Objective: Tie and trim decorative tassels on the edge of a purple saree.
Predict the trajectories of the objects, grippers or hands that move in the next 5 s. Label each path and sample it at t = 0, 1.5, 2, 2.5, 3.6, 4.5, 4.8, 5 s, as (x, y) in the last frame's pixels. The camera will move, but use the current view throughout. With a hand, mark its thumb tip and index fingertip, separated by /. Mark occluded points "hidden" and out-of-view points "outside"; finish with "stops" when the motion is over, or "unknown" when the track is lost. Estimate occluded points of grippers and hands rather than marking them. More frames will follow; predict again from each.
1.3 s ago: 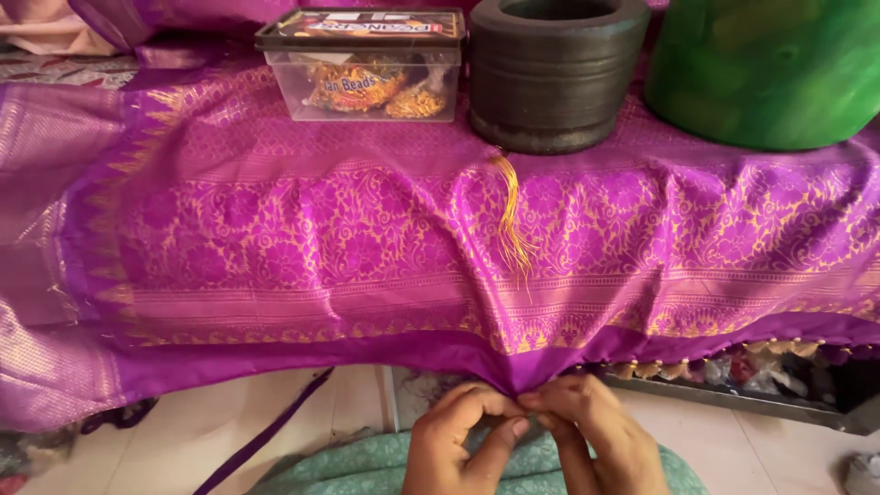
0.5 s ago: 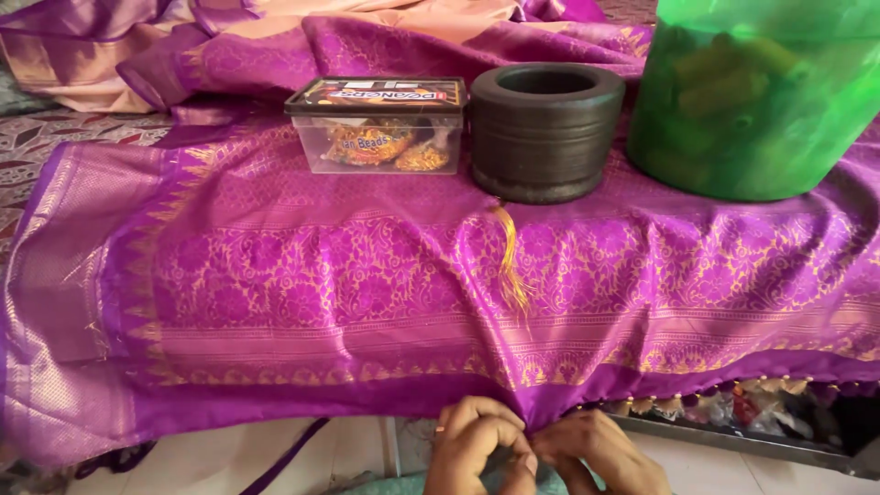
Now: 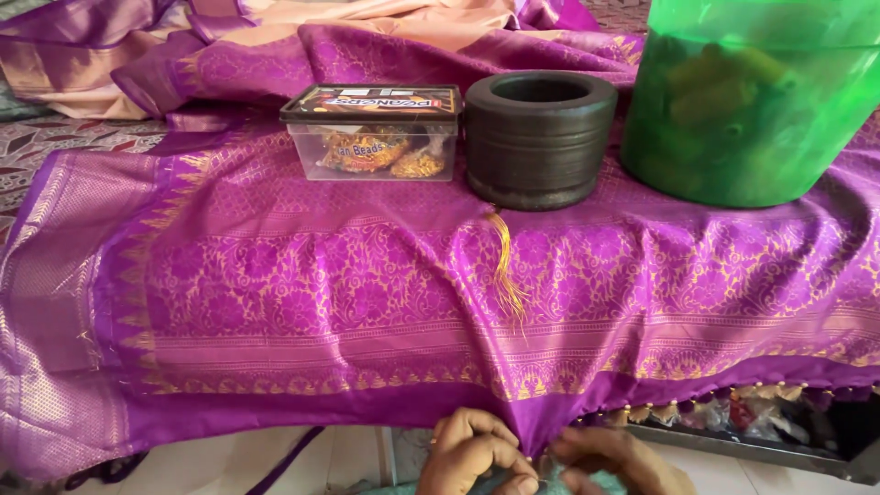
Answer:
purple saree with gold pattern: (437, 279) (426, 300) (411, 302) (398, 314) (411, 295) (401, 307) stops
black-handled scissors: hidden hidden hidden outside (618, 460) hidden hidden hidden
peach silk thread bundle: hidden (520, 488) (496, 465) (490, 469) (502, 480) outside outside outside
left hand: (535, 482)/(522, 470) (502, 488)/(500, 487) (490, 454)/(488, 456) (479, 458)/(479, 459) (501, 448)/(518, 455) outside outside outside

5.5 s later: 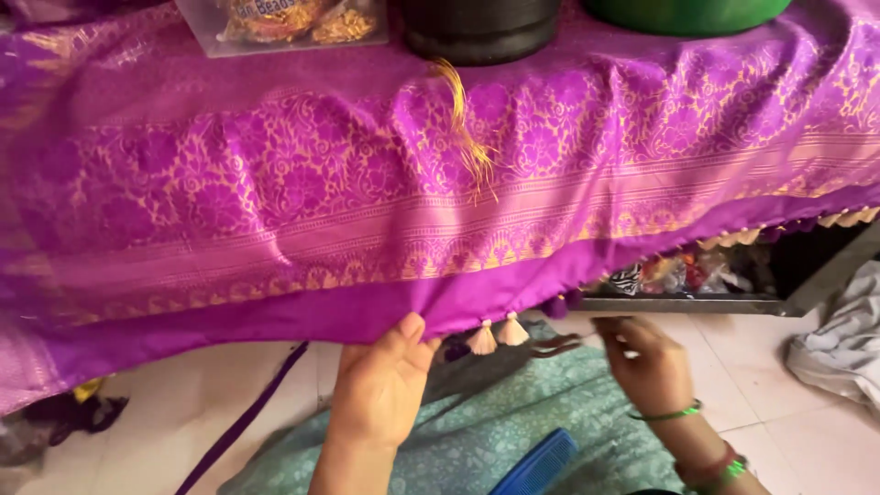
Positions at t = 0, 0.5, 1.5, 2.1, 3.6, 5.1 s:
purple saree with gold pattern: (399, 158) (413, 146) (419, 137) (417, 128) (430, 131) (438, 141)
blue comb: (533, 467) (533, 467) (533, 467) (533, 467) hidden (516, 474)
peach silk thread bundle: (554, 345) (586, 387) (482, 362) (481, 357) (508, 286) (472, 367)
sewing needle: (591, 334) (638, 358) hidden hidden (583, 232) (486, 315)
left hand: (411, 316)/(403, 290) (501, 286)/(523, 307) (480, 322)/(487, 314) (477, 317)/(486, 311) (477, 286)/(500, 302) (480, 339)/(482, 333)
right hand: (606, 331)/(601, 320) (636, 371)/(639, 332) (513, 325)/(505, 330) (499, 325)/(497, 325) (619, 217)/(629, 221) (551, 474)/(552, 471)

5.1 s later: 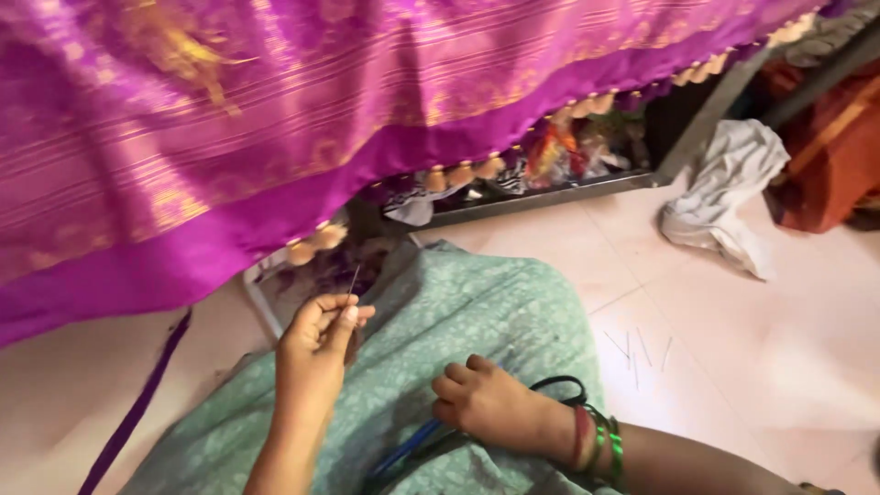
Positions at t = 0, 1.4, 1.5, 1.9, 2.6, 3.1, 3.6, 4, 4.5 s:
purple saree with gold pattern: (275, 89) (275, 89) (275, 89) (275, 89) (275, 89) (275, 89) (275, 89) (275, 89) (260, 61)
blue comb: (415, 440) (597, 249) (557, 275) (536, 292) (577, 262) (623, 264) hidden hidden hidden
peach silk thread bundle: (351, 341) (525, 293) (529, 295) (523, 291) (524, 294) (494, 293) (433, 331) (344, 349) (429, 301)
left hand: (352, 309)/(355, 301) (496, 315)/(499, 316) (493, 312)/(498, 313) (499, 313)/(502, 315) (497, 316)/(501, 316) (459, 292)/(463, 287) (421, 332)/(418, 328) (380, 360)/(356, 330) (329, 295)/(300, 249)
right hand: (458, 421)/(458, 417) (608, 283)/(611, 284) (586, 315)/(582, 300) (574, 324)/(568, 309) (585, 292)/(591, 288) (627, 286)/(630, 283) (458, 342)/(443, 317) (366, 355)/(356, 343) (413, 279)/(406, 274)

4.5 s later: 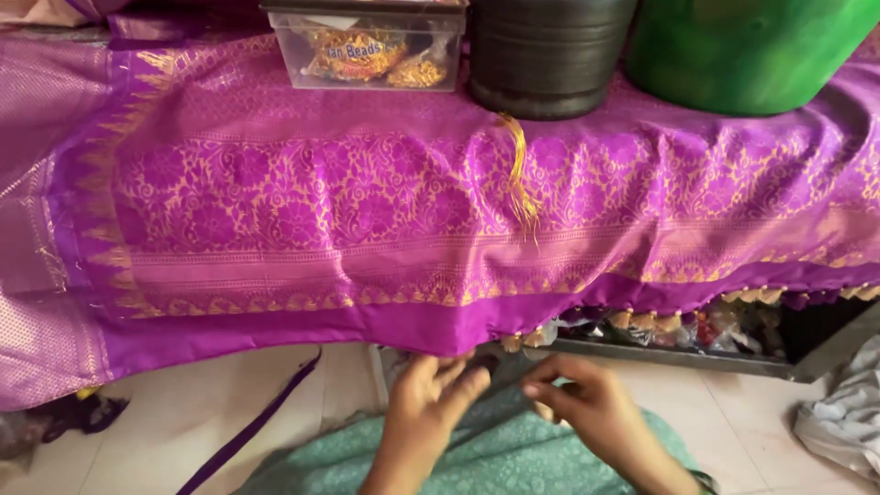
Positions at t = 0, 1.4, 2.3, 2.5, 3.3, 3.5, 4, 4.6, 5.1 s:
purple saree with gold pattern: (440, 190) (451, 199) (440, 196) (441, 195) (429, 201) (452, 198) (423, 187) (420, 172) (425, 170)
blue comb: hidden hidden (590, 480) (590, 480) outside outside outside (541, 432) (582, 340)
peach silk thread bundle: (545, 410) hidden (512, 323) (529, 311) (492, 385) (492, 364) (463, 355) (467, 341) (475, 363)
left hand: (489, 378)/(473, 338) (519, 359)/(529, 347) (488, 331)/(513, 326) (487, 333)/(507, 357) (484, 385)/(496, 383) (472, 356)/(468, 336) (470, 326)/(475, 319) (475, 312)/(479, 327) (477, 308)/(484, 321)
right hand: (536, 387)/(530, 382) (540, 350)/(543, 321) (591, 282)/(597, 279) (623, 268)/(627, 272) (512, 332)/(490, 328) (507, 352)/(502, 349) outside (548, 489)/(552, 427) (580, 370)/(551, 348)

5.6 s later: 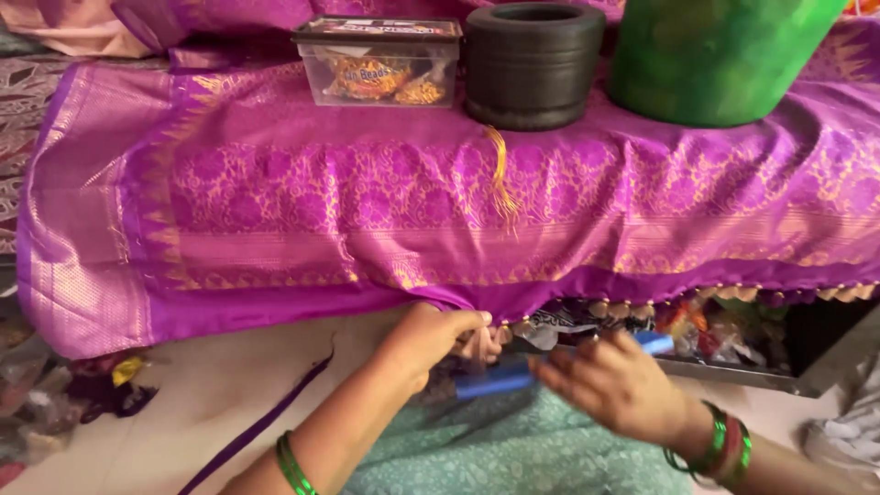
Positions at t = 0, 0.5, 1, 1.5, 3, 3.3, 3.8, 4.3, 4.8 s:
purple saree with gold pattern: (447, 190) (439, 192) (444, 214) (437, 210) (442, 204) (441, 200) (436, 198) (432, 196) (428, 182)
blue comb: (557, 367) (487, 457) stops
peach silk thread bundle: (480, 344) (479, 351) (502, 367) hidden (502, 359) (504, 358) (495, 358) (488, 353) hidden
gold thread strand: hidden hidden hidden (513, 233) (505, 366) (498, 387) (498, 371) (487, 327) (484, 326)
left hand: (483, 316)/(491, 330) (487, 364)/(490, 360) (501, 345)/(507, 340) (495, 340)/(502, 338) (492, 338)/(504, 344) (491, 338)/(506, 343) (490, 332)/(503, 339) (498, 342)/(496, 351) (459, 319)/(456, 302)
right hand: (574, 383)/(537, 354) (502, 385)/(495, 358) (508, 372)/(503, 359) (517, 252)/(519, 244) (515, 379)/(506, 356) (516, 400)/(519, 372) (509, 388)/(511, 366) (491, 307)/(477, 299) (466, 298)/(457, 287)

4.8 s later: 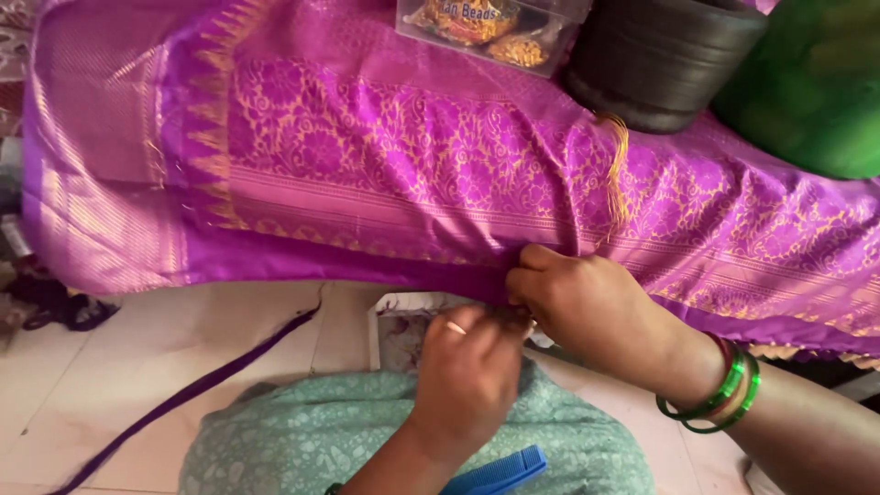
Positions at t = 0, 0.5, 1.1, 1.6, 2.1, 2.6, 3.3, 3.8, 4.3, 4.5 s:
purple saree with gold pattern: (523, 165) (503, 161) (529, 165) (513, 165) (537, 167) (490, 170) (512, 174) stops
gold thread strand: (536, 344) (530, 340) (529, 341) (529, 343) (522, 342) (515, 341) (515, 342) (527, 349) stops
left hand: (519, 335)/(521, 314) (520, 346)/(524, 343) (518, 342)/(525, 326) (517, 353)/(521, 346) (526, 343)/(529, 325) (513, 354)/(506, 346) (502, 337)/(494, 333) (532, 364)/(526, 363) (532, 367)/(530, 358) (523, 368)/(520, 363)
right hand: (528, 310)/(522, 296) (553, 349)/(552, 338) (538, 316)/(525, 308) (577, 366)/(561, 356) (554, 333)/(540, 323) (525, 346)/(515, 345) (528, 355)/(523, 351) (543, 356)/(544, 343) (563, 377)/(556, 359) (557, 358)/(549, 339)

